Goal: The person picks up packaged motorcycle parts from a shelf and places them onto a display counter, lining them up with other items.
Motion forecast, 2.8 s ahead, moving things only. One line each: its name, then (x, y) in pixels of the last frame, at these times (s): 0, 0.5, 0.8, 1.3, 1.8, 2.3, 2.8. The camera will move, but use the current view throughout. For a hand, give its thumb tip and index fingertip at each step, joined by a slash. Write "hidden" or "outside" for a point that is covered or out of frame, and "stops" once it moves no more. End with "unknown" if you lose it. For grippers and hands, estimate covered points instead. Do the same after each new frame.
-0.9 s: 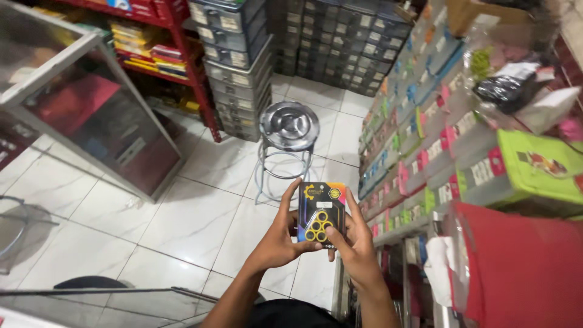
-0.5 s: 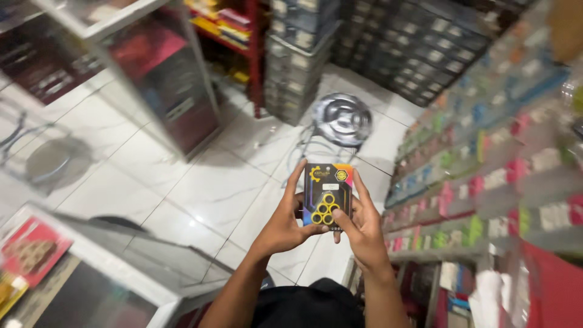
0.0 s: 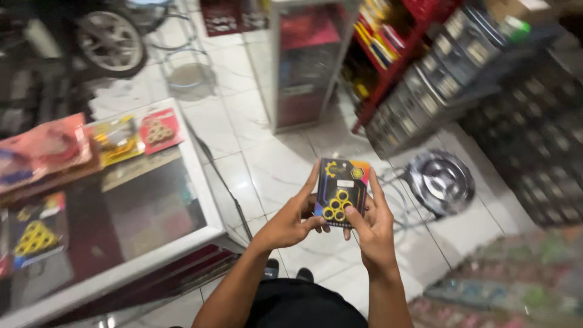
black blister packs of yellow rollers: (342, 193) (291, 180) (239, 199) (103, 276) outside outside outside
left hand: (326, 221)/(316, 160) (282, 208)/(256, 167) (228, 216)/(236, 202) (95, 293)/(109, 280) outside outside outside
right hand: (347, 208)/(370, 169) (301, 189)/(305, 148) (251, 205)/(246, 162) (112, 281)/(98, 232) outside outside outside

